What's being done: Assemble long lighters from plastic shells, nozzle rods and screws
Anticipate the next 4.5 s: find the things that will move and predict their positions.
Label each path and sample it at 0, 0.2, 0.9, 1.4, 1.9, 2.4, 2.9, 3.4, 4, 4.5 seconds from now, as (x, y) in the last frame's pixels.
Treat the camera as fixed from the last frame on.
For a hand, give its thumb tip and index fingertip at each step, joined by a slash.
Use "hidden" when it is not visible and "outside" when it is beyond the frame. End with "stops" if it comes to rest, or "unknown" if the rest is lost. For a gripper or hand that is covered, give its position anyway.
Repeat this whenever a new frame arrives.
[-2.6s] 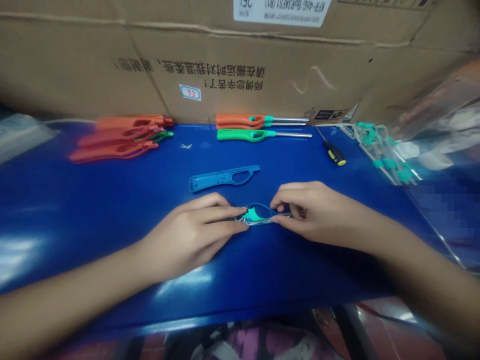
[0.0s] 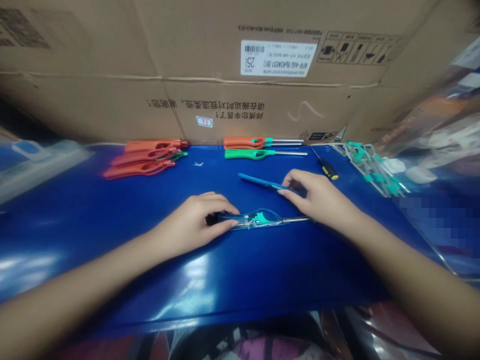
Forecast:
blue long lighter body with nozzle rod: (257, 219) (257, 219) (254, 222) (253, 223) (253, 222) (253, 222) (252, 220) (252, 218) (252, 209) (252, 218)
blue plastic shell half: (264, 183) (263, 188) (252, 211) (251, 217) (251, 217) (251, 217) (250, 217) (250, 215) (250, 207) (250, 218)
left hand: (237, 221)/(243, 217) (237, 220)/(241, 213) (234, 223)/(243, 207) (234, 229)/(242, 214) (235, 228)/(245, 214) (235, 229)/(243, 215) (236, 229)/(240, 212) (241, 229)/(244, 220) (236, 219)/(240, 206) (245, 214)/(238, 229)
right hand: (281, 191)/(286, 191) (282, 183)/(282, 178) (267, 222)/(262, 204) (265, 227)/(261, 211) (266, 226)/(260, 211) (264, 227)/(260, 212) (264, 226)/(260, 210) (266, 220)/(264, 215) (271, 211)/(272, 206) (261, 235)/(251, 206)

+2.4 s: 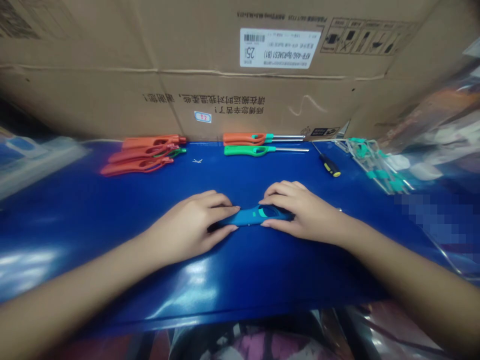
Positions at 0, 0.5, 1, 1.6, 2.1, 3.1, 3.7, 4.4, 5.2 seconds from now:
blue long lighter body with nozzle rod: (253, 220) (252, 217) (252, 216) (252, 206) (252, 216) (250, 217) (250, 215) (243, 192) (239, 191)
blue plastic shell half: (251, 215) (250, 214) (250, 213) (250, 204) (249, 216) (248, 216) (248, 214) (239, 192) (235, 191)
left hand: (234, 227)/(243, 213) (236, 227)/(240, 210) (241, 227)/(244, 218) (235, 217)/(240, 204) (244, 212)/(238, 227) (243, 230)/(246, 217) (238, 226)/(247, 212) (223, 202)/(230, 189) (221, 203)/(229, 191)
right hand: (264, 225)/(260, 209) (264, 224)/(260, 208) (267, 218)/(265, 213) (271, 209)/(272, 204) (261, 233)/(251, 203) (265, 222)/(258, 216) (268, 218)/(262, 212) (288, 188)/(287, 190) (286, 186)/(286, 183)

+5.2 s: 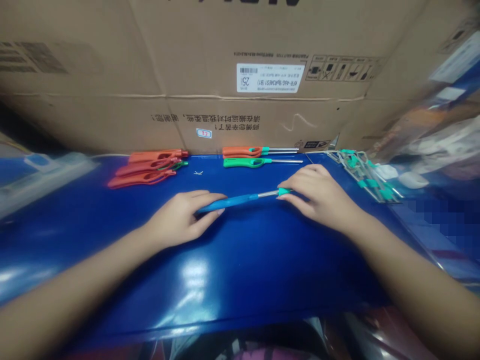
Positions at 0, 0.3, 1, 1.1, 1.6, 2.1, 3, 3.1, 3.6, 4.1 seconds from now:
blue long lighter body with nozzle rod: (237, 201) (245, 211) (246, 228) (246, 228) (244, 227) (248, 211) (253, 215) stops
blue plastic shell half: (233, 201) (241, 211) (243, 228) (242, 228) (240, 227) (244, 211) (248, 215) stops
black and yellow screwdriver: (311, 161) (311, 161) (311, 161) (311, 161) (311, 161) (311, 161) (319, 170) (321, 166) (269, 188) (272, 193)
left hand: (220, 213)/(228, 201) (229, 224)/(237, 213) (234, 239)/(238, 237) (234, 238)/(238, 235) (233, 235)/(239, 229) (232, 222)/(236, 203) (233, 224)/(239, 209) (231, 225)/(238, 210) (191, 176)/(192, 173) (192, 175)/(191, 176)
right hand: (281, 196)/(280, 193) (270, 211)/(269, 207) (266, 227)/(268, 229) (264, 227)/(268, 230) (262, 224)/(265, 224) (275, 211)/(279, 208) (320, 176)/(322, 175) (322, 168)/(323, 167) (276, 192)/(267, 184) (278, 194)/(267, 187)

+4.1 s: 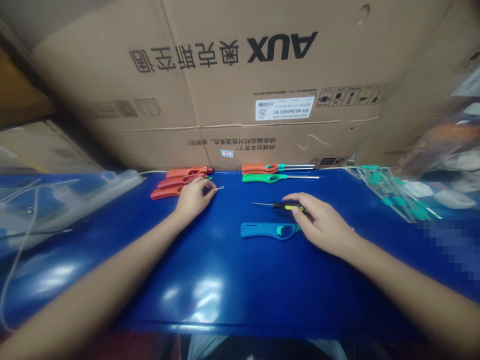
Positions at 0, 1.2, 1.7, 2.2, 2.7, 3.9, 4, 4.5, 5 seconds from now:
black and yellow screwdriver: (285, 206) (288, 207) (289, 201) (297, 200) (292, 204) (290, 202) (290, 202) (291, 202) (291, 196)
small silver screw: hidden (224, 186) (243, 210) (250, 221) (251, 225) (254, 233) stops
left hand: (216, 189)/(215, 189) (225, 183)/(221, 187) (246, 207)/(242, 202) (252, 221)/(247, 214) (254, 225)/(244, 219) (257, 235)/(249, 229) stops
right hand: (293, 208)/(283, 201) (294, 208)/(285, 204) (306, 187)/(295, 194) (313, 177)/(301, 192) (305, 180)/(296, 197) (291, 199)/(296, 194) (291, 200)/(296, 195) (291, 200)/(297, 195) (290, 200)/(309, 181)

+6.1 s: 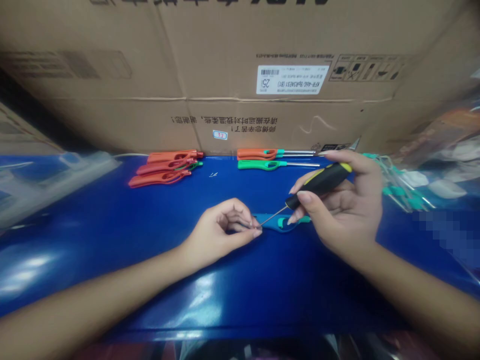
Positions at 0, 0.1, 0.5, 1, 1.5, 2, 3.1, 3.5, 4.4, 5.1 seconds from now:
blue long lighter body with nozzle rod: (271, 222) (271, 222) (271, 222) (271, 222) (269, 224) (274, 233) (277, 235) (281, 234) stops
blue plastic shell half: (269, 222) (269, 222) (269, 222) (269, 222) (268, 224) (272, 234) (275, 236) (279, 235) stops
black and yellow screwdriver: (312, 187) (313, 186) (317, 185) (312, 191) (308, 183) (298, 194) (294, 207) (298, 203) (300, 202) (308, 207)
small silver screw: (257, 227) (254, 227) (256, 224) (257, 226) (263, 223) (264, 240) hidden hidden hidden hidden
left hand: (261, 236)/(249, 225) (262, 240)/(254, 222) (259, 230)/(261, 227) (261, 233)/(262, 232) (251, 235)/(261, 214) (265, 254)/(273, 227) (268, 251)/(276, 233) (270, 249)/(280, 229) stops
right hand: (299, 193)/(323, 160) (301, 191)/(326, 158) (306, 186)/(333, 157) (291, 206)/(323, 157) (291, 198)/(320, 152) (283, 214)/(304, 165) (282, 227)/(298, 181) (285, 222)/(297, 175) (288, 218)/(293, 175) (294, 212)/(295, 184)

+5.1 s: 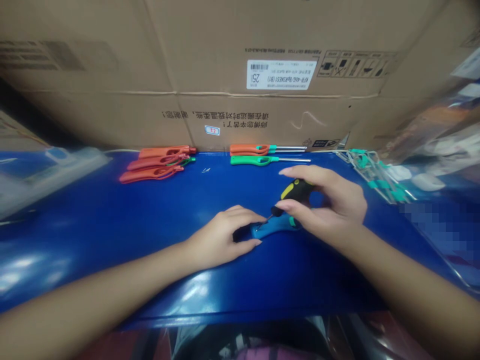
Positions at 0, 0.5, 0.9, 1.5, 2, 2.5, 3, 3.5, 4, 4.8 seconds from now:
black and yellow screwdriver: (290, 196) (283, 191) (284, 195) (283, 197) (284, 204) (281, 199) (279, 195) (287, 198) (284, 190) (277, 198)
right hand: (278, 202)/(278, 174) (286, 199)/(279, 157) (293, 191)/(278, 163) (295, 196)/(276, 169) (291, 203)/(276, 182) unknown

